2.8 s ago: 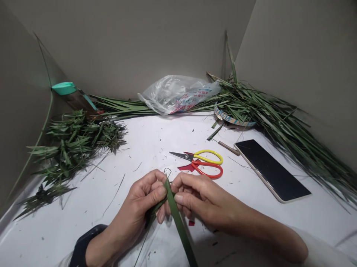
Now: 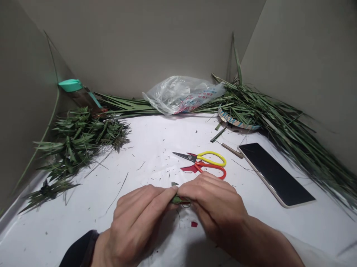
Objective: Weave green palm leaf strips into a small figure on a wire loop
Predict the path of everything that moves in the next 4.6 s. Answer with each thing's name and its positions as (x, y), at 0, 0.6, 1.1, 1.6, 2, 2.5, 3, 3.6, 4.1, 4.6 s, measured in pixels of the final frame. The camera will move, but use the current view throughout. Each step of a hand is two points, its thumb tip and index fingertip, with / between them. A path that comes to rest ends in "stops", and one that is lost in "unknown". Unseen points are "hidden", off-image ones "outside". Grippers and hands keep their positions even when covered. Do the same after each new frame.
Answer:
green palm leaf weaving on a wire loop: (176, 200) (172, 196) (167, 190) (159, 181) (162, 182) (174, 193) (174, 191) (178, 192) (176, 190) (174, 190)
left hand: (165, 210)/(177, 192) (159, 198)/(172, 193) (150, 194)/(166, 188) (159, 179)/(163, 182) (167, 181)/(169, 186) (178, 189)/(181, 191) (176, 190)/(177, 190) (177, 199)/(184, 200) (179, 196)/(182, 195) (179, 191)/(180, 192)
right hand: (191, 198)/(176, 200) (186, 194)/(193, 217) (186, 181)/(191, 206) (184, 189)/(178, 207) (192, 182)/(187, 193) (183, 191)/(183, 193) (182, 187)/(181, 190) (181, 188)/(181, 187) (180, 187)/(177, 179) (181, 187)/(170, 182)

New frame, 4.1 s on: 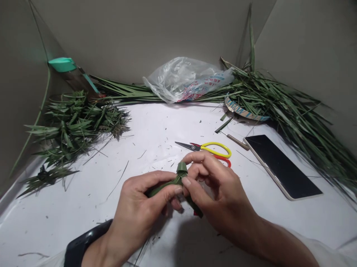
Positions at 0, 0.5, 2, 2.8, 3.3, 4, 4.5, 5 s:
green palm leaf weaving on a wire loop: (180, 179) (178, 179) (168, 172) (174, 186) (176, 180) (175, 177) (180, 187) (176, 178)
left hand: (183, 186)/(187, 185) (183, 181)/(184, 182) (168, 163)/(170, 165) (177, 179)/(176, 182) (180, 176)/(177, 185) (180, 177)/(177, 181) (186, 196)/(182, 200) (184, 182)/(177, 184)
right hand: (185, 177)/(181, 169) (186, 176)/(174, 171) (182, 183)/(181, 193) (179, 196)/(173, 214) (180, 185)/(186, 202) (183, 178)/(180, 195) (181, 187)/(183, 192) (181, 180)/(177, 178)

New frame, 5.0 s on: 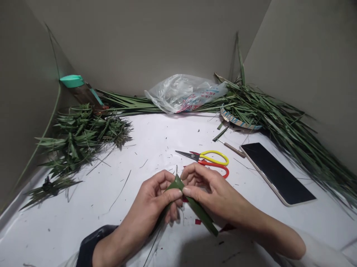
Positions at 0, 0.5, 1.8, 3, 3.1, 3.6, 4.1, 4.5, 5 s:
left hand: (185, 190)/(179, 191) (177, 180)/(175, 190) (177, 178)/(175, 187) (178, 184)/(177, 191) (177, 182)/(177, 191) (176, 184)/(177, 195) (175, 186)/(178, 195) (178, 186)/(180, 197) (183, 194)/(182, 199)
right hand: (182, 188)/(179, 186) (182, 185)/(184, 202) (188, 185)/(185, 191) (183, 186)/(176, 192) (184, 185)/(176, 191) (183, 187)/(181, 195) (183, 188)/(182, 195) (184, 188)/(183, 194) (187, 188)/(189, 190)

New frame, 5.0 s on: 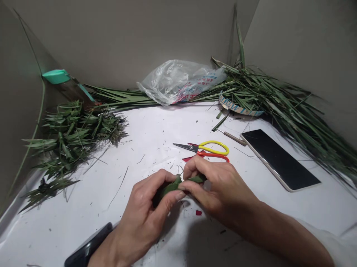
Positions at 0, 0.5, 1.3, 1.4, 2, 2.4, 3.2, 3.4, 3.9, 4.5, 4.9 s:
green palm leaf weaving on a wire loop: (176, 184) (181, 186) (175, 190) (176, 191) (172, 183) (167, 183) (170, 185) (174, 183) (177, 187) (178, 188) (177, 184)
left hand: (180, 187)/(180, 192) (181, 183)/(182, 200) (173, 184)/(175, 199) (174, 188)/(177, 203) (173, 183)/(176, 193) (170, 182)/(174, 190) (171, 187)/(176, 196) (174, 189)/(180, 197) (176, 191)/(184, 195) (176, 190)/(186, 191) (175, 187)/(182, 190)
right hand: (185, 181)/(186, 183) (189, 176)/(188, 171) (175, 184)/(181, 187) (178, 182)/(185, 192) (186, 189)/(173, 189) (180, 191)/(168, 187) (180, 189)/(176, 199) (181, 185)/(182, 194) (183, 186)/(187, 190) (187, 184)/(168, 180) (179, 182)/(166, 172)

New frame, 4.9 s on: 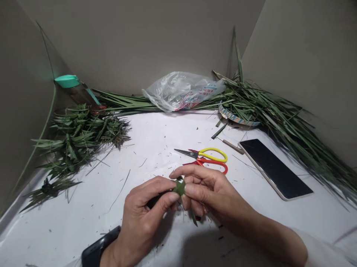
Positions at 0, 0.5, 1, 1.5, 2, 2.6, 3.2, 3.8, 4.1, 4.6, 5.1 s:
green palm leaf weaving on a wire loop: (180, 188) (177, 183) (171, 179) (173, 180) (171, 183) (173, 188) (175, 183) (174, 187) (176, 189) stops
left hand: (177, 191)/(184, 193) (175, 186)/(179, 186) (173, 179)/(171, 170) (174, 176)/(175, 172) (175, 183)/(173, 196) (176, 183)/(173, 198) (178, 177)/(174, 193) (177, 184)/(178, 198) (178, 185)/(179, 199) (176, 178)/(174, 188) (177, 181)/(177, 190)
right hand: (182, 186)/(170, 177) (183, 186)/(170, 170) (182, 190)/(179, 195) (179, 188)/(177, 199) (179, 194)/(181, 207) (181, 202)/(179, 220) (181, 194)/(176, 212) (179, 197)/(183, 214) (188, 206)/(182, 224) (195, 200)/(180, 217) (185, 191)/(185, 207)

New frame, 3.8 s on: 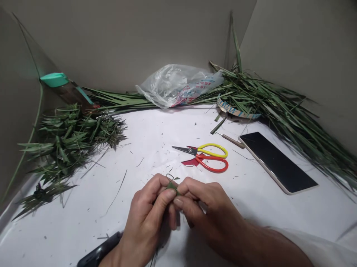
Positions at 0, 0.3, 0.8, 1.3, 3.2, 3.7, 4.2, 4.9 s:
green palm leaf weaving on a wire loop: (172, 188) (174, 190) (173, 191) (174, 191) (173, 211) (175, 199) (174, 193) (163, 181)
left hand: (174, 185)/(175, 199) (176, 185)/(177, 200) (172, 179)/(171, 189) (174, 181)/(174, 191) (159, 213)/(169, 199) (166, 201)/(176, 195) (165, 194)/(177, 188) (165, 180)/(167, 180)
right hand: (177, 198)/(181, 216) (187, 208)/(180, 228) (193, 202)/(177, 222) (182, 191)/(183, 208) (201, 219)/(187, 223) (191, 194)/(185, 203) (187, 193)/(192, 202) (192, 181)/(195, 179)

